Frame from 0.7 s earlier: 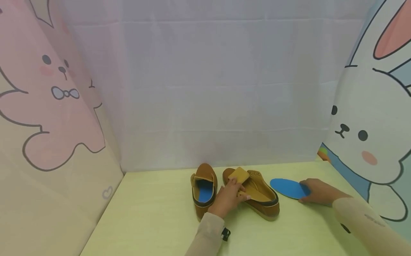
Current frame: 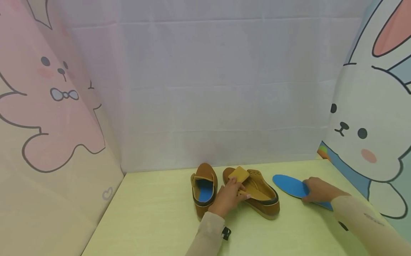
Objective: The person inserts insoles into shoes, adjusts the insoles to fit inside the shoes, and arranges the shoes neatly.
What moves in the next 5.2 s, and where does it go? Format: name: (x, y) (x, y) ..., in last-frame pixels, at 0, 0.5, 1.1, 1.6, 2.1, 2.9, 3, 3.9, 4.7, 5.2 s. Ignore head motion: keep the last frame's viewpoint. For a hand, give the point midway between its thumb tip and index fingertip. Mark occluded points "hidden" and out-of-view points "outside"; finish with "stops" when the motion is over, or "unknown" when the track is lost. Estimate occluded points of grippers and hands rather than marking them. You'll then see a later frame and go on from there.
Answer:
blue insole: (301, 190) (299, 189) (297, 181) (287, 171) (272, 170) (256, 189) (255, 189) (247, 189) (244, 187) (242, 187)
right hand: (302, 193) (299, 191) (299, 184) (295, 177) (287, 173) (274, 190) (274, 191) (265, 190) (258, 188) (254, 188)

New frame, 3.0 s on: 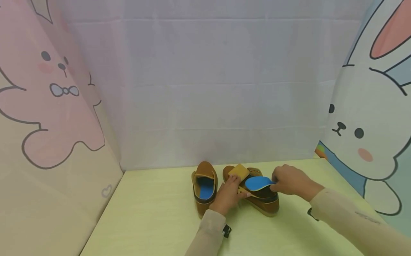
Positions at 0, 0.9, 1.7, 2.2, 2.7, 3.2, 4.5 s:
blue insole: (264, 184) (255, 185) (251, 183) (249, 183) (246, 182) (245, 182) hidden
right hand: (274, 188) (265, 188) (259, 186) (254, 186) (251, 184) (247, 183) (245, 185)

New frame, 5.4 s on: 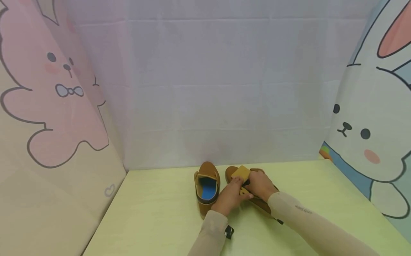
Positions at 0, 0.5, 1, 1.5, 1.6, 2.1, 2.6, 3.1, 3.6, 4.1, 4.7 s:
right hand: (247, 186) (247, 186) (247, 185) (246, 185) (246, 184) (246, 187) (247, 191) (251, 196) (252, 196) unknown

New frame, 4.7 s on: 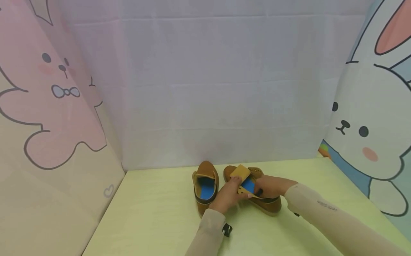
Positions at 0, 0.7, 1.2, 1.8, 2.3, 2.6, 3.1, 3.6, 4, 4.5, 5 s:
right hand: (259, 198) (264, 197) (267, 194) (265, 194) (265, 194) (265, 194) (258, 191) stops

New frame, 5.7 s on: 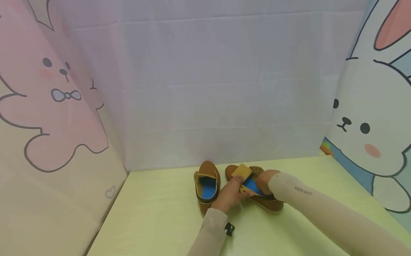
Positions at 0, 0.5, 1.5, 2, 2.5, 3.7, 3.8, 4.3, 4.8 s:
blue insole: (252, 186) (252, 187) (261, 190) stops
right hand: (266, 191) (267, 192) (258, 176) (259, 172) (260, 172) (261, 172) (261, 171) (256, 179) (254, 177)

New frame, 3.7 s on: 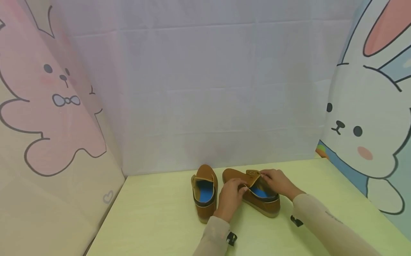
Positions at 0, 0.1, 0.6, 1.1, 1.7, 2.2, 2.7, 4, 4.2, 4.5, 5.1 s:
blue insole: (259, 192) (259, 192) (259, 192) (259, 192) (259, 192) (259, 192) (253, 197) (247, 194) (247, 194) (244, 193) (241, 189)
brown leather shoe: (252, 192) (252, 192) (252, 192) (252, 192) (252, 191) (252, 191) (247, 192) (242, 190) stops
left hand: (247, 185) (247, 186) (245, 184) (245, 183) (240, 184) (248, 195) (242, 188) (243, 190) (242, 190) (239, 188) (237, 184)
right hand: (258, 174) (258, 174) (253, 182) (251, 179) (262, 172) (265, 182) (258, 188) (260, 197) (261, 197) (264, 198) (267, 200)

